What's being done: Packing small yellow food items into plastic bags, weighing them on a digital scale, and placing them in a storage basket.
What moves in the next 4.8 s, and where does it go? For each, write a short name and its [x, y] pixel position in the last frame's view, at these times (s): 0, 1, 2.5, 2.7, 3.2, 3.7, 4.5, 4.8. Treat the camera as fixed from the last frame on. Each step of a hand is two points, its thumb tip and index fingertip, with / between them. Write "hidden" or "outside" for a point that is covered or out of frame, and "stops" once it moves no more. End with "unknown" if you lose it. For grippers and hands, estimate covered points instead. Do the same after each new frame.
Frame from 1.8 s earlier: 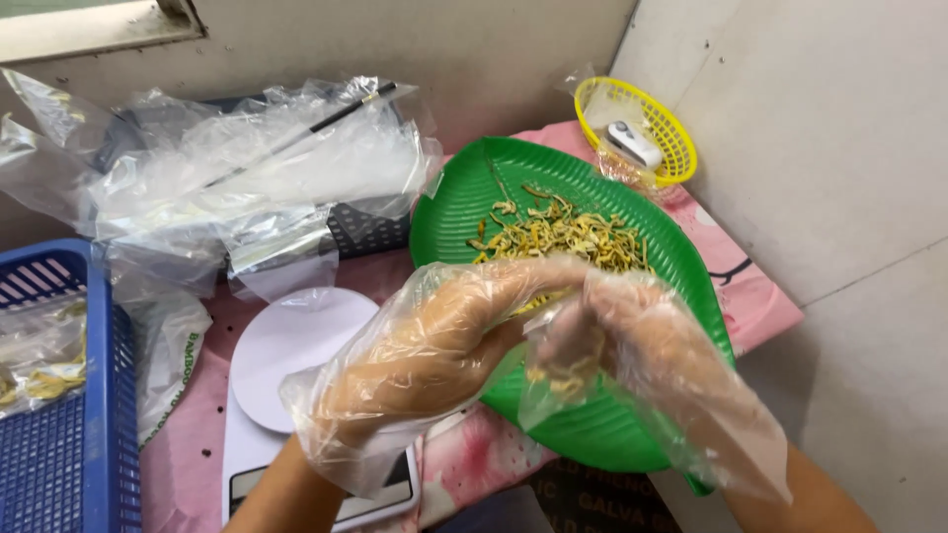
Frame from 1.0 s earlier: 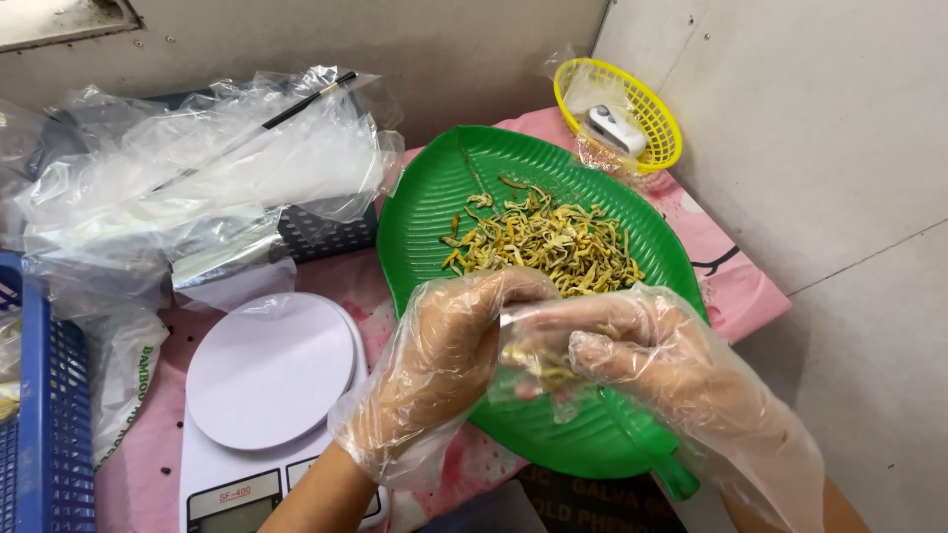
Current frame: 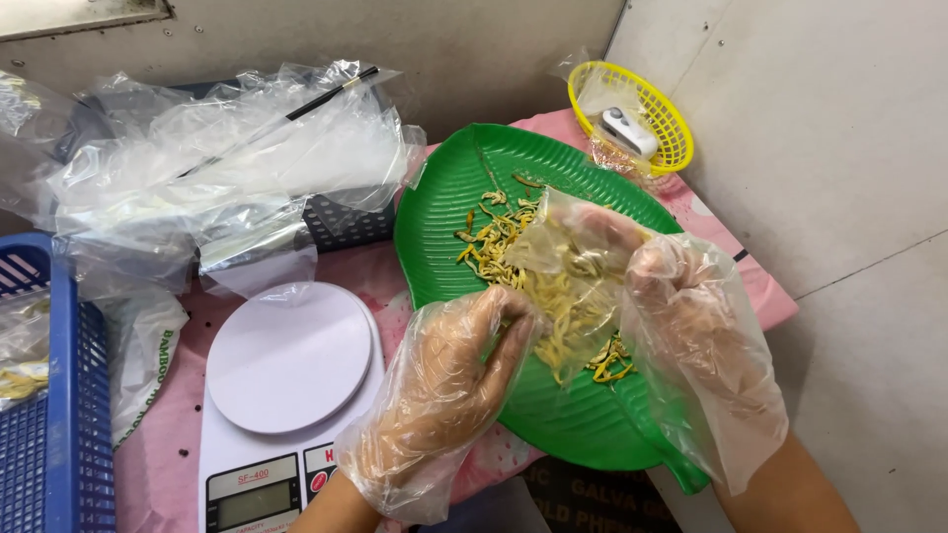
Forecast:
small clear plastic packet of yellow strips: [570, 278] [560, 312] [575, 315] [574, 328] [555, 326] [541, 325] [534, 323] [542, 305]
left hand: [529, 321]/[526, 331] [543, 298]/[538, 323] [548, 284]/[538, 306] [552, 278]/[545, 295] [519, 257]/[523, 263] [514, 265]/[513, 258] [504, 252]/[496, 255] [532, 287]/[521, 298]
right hand: [617, 262]/[585, 231] [602, 291]/[560, 263] [601, 255]/[597, 270] [598, 257]/[594, 276] [546, 324]/[575, 326] [557, 333]/[567, 314] [548, 308]/[539, 293] [536, 284]/[530, 279]

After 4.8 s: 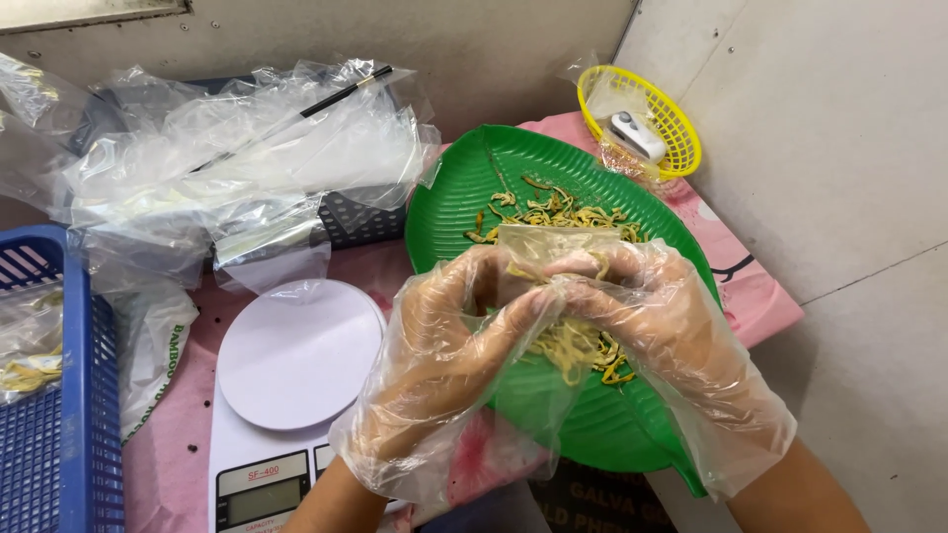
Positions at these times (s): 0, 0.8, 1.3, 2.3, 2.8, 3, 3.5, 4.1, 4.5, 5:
small clear plastic packet of yellow strips: [554, 308] [554, 284] [555, 268] [534, 280] [545, 266] [544, 266] [543, 290] [526, 267] [512, 275] [547, 298]
left hand: [546, 291]/[533, 302] [543, 329]/[535, 289] [498, 288]/[514, 281] [529, 278]/[529, 246] [521, 272]/[540, 215] [520, 287]/[541, 220] [537, 310]/[574, 268] [534, 303]/[524, 270] [512, 325]/[505, 309] [535, 347]/[500, 330]
right hand: [549, 287]/[542, 282] [557, 278]/[550, 266] [589, 238]/[588, 217] [545, 344]/[535, 332] [558, 339]/[548, 336] [560, 333]/[560, 320] [579, 311]/[586, 318] [559, 351]/[551, 357] [559, 352]/[556, 353] [557, 327]/[564, 343]

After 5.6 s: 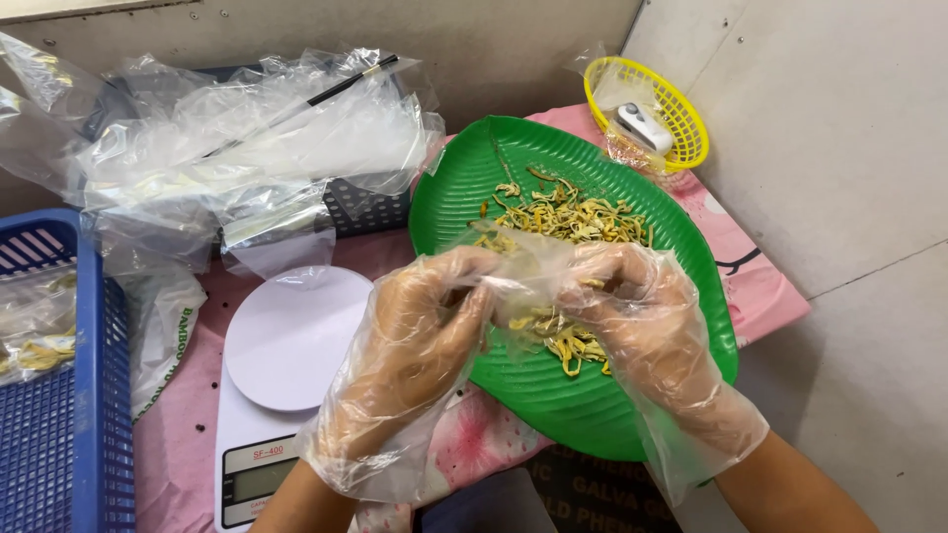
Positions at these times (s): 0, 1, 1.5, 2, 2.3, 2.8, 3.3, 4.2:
small clear plastic packet of yellow strips: [524, 281] [545, 276] [546, 277] [567, 317] [568, 319] [557, 305] [532, 299] [482, 309]
left hand: [485, 291]/[506, 297] [526, 295]/[529, 285] [540, 312]/[491, 256] [577, 335]/[573, 282] [546, 323]/[541, 310] [528, 303]/[499, 318] [495, 266]/[504, 262] [451, 319]/[441, 330]
right hand: [563, 289]/[572, 292] [565, 278]/[577, 232] [553, 288]/[541, 287] [563, 323]/[575, 318] [560, 326]/[557, 317] [549, 326]/[542, 257] [566, 279]/[565, 285] [493, 285]/[496, 299]

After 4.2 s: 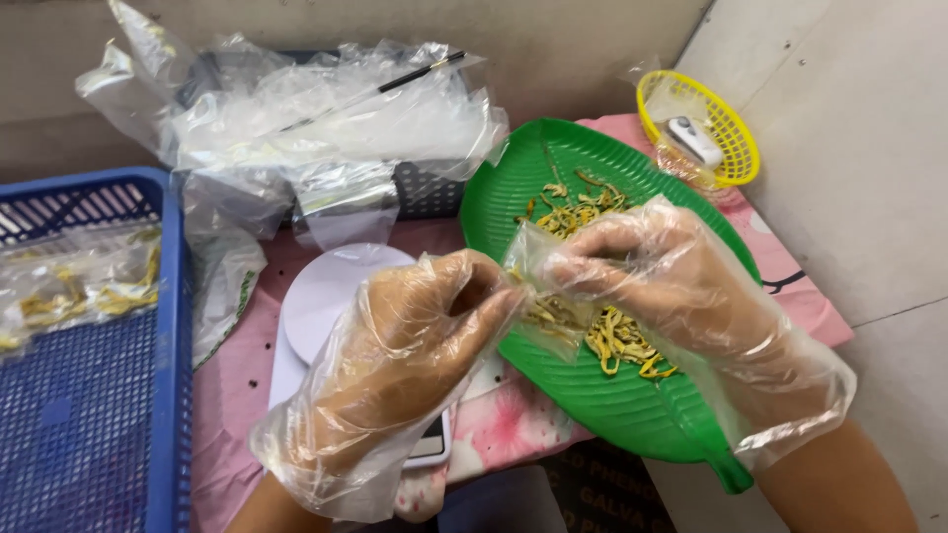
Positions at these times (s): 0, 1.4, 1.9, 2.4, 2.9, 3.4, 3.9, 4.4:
small clear plastic packet of yellow strips: [548, 293] outside [40, 325] [62, 320] [39, 291] [39, 291] hidden hidden
clear plastic bag: hidden hidden hidden hidden hidden hidden [319, 140] [391, 130]
left hand: [514, 301]/[501, 311] outside [95, 405]/[90, 367] [158, 428]/[118, 358] [134, 390]/[95, 358] [252, 233]/[232, 234] [275, 175]/[250, 125] [308, 153]/[291, 173]
right hand: [557, 273]/[555, 287] [16, 328]/[37, 321] [69, 304]/[86, 307] [57, 293]/[52, 299] outside/[11, 255] [372, 125]/[389, 124] [327, 142]/[337, 144] [466, 83]/[481, 102]

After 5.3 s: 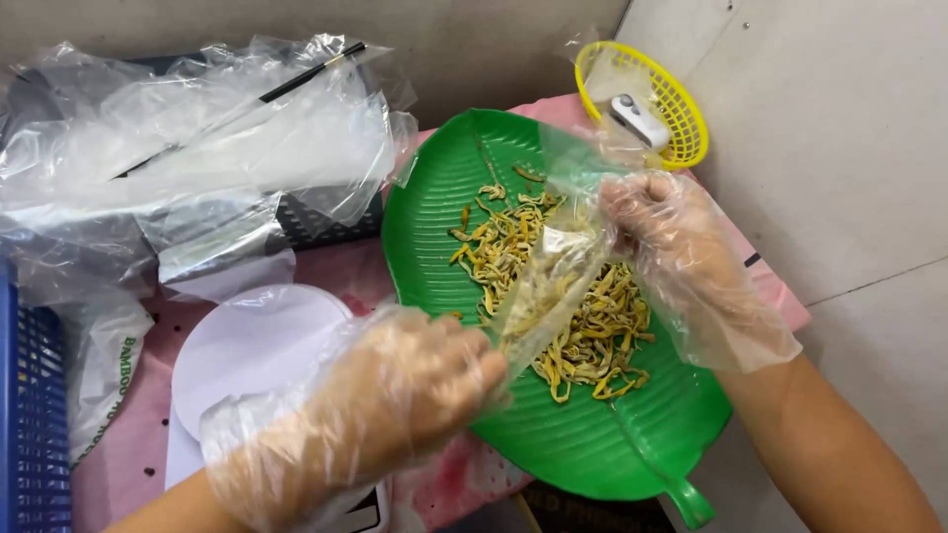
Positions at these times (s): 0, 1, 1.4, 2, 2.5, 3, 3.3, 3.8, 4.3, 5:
clear plastic bag: [551, 264] [528, 341] [521, 334] [524, 364] [536, 394] [542, 388] [538, 390] [529, 384] [531, 377] [525, 364]
pinch of yellow food strips: hidden hidden hidden hidden [586, 248] [578, 249] [579, 245] [582, 254] [594, 252] [546, 284]
left hand: [507, 379]/[478, 378] [523, 253]/[521, 240] [506, 257]/[512, 232] [518, 287]/[524, 252] [492, 344]/[490, 331] [495, 331]/[487, 316] [494, 331]/[489, 314] [498, 317]/[497, 287] [511, 301]/[512, 273] [530, 263]/[527, 241]
right hand: [608, 187]/[611, 211] [547, 258]/[555, 273] [562, 282]/[553, 256] [531, 355]/[560, 344] [529, 388]/[552, 375] [569, 263]/[582, 226] [593, 245]/[594, 237] [592, 255]/[592, 245] [603, 247]/[602, 242] [551, 284]/[540, 279]

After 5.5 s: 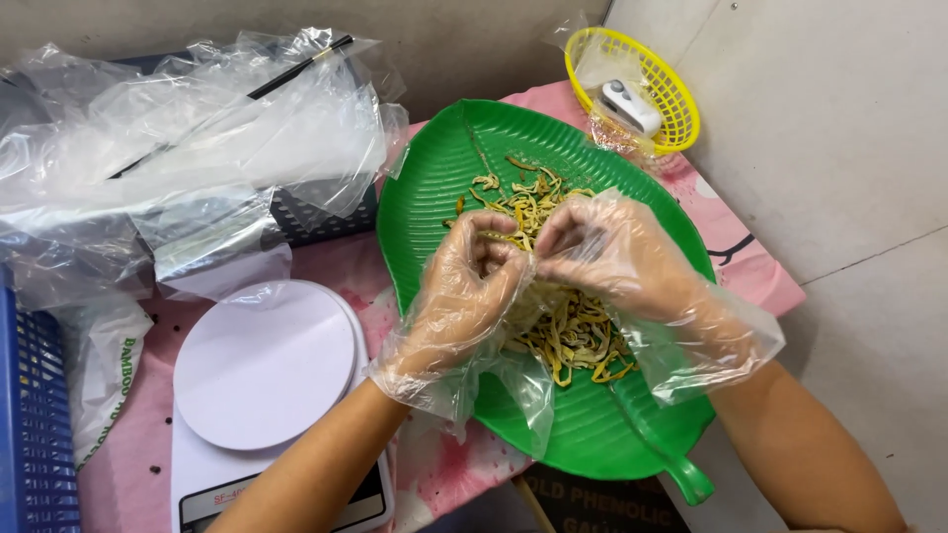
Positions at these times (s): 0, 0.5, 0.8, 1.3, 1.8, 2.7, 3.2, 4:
clear plastic bag: [521, 355] [520, 354] [526, 361] [523, 362] [527, 359] [528, 350] [527, 347] [540, 334]
pinch of yellow food strips: [533, 262] [528, 259] [527, 268] [528, 285] [548, 273] [520, 280] [528, 275] [536, 262]
left hand: [519, 260]/[508, 228] [507, 261]/[502, 228] [505, 253]/[500, 222] [514, 241]/[502, 215] [533, 250]/[525, 222] [504, 250]/[497, 227] [507, 253]/[499, 230] [521, 226]/[515, 205]
right hand: [529, 268]/[533, 256] [529, 266]/[529, 246] [523, 269]/[529, 262] [516, 293]/[519, 266] [525, 275]/[535, 261] [556, 267]/[543, 250] [541, 259]/[534, 252] [537, 228]/[543, 232]

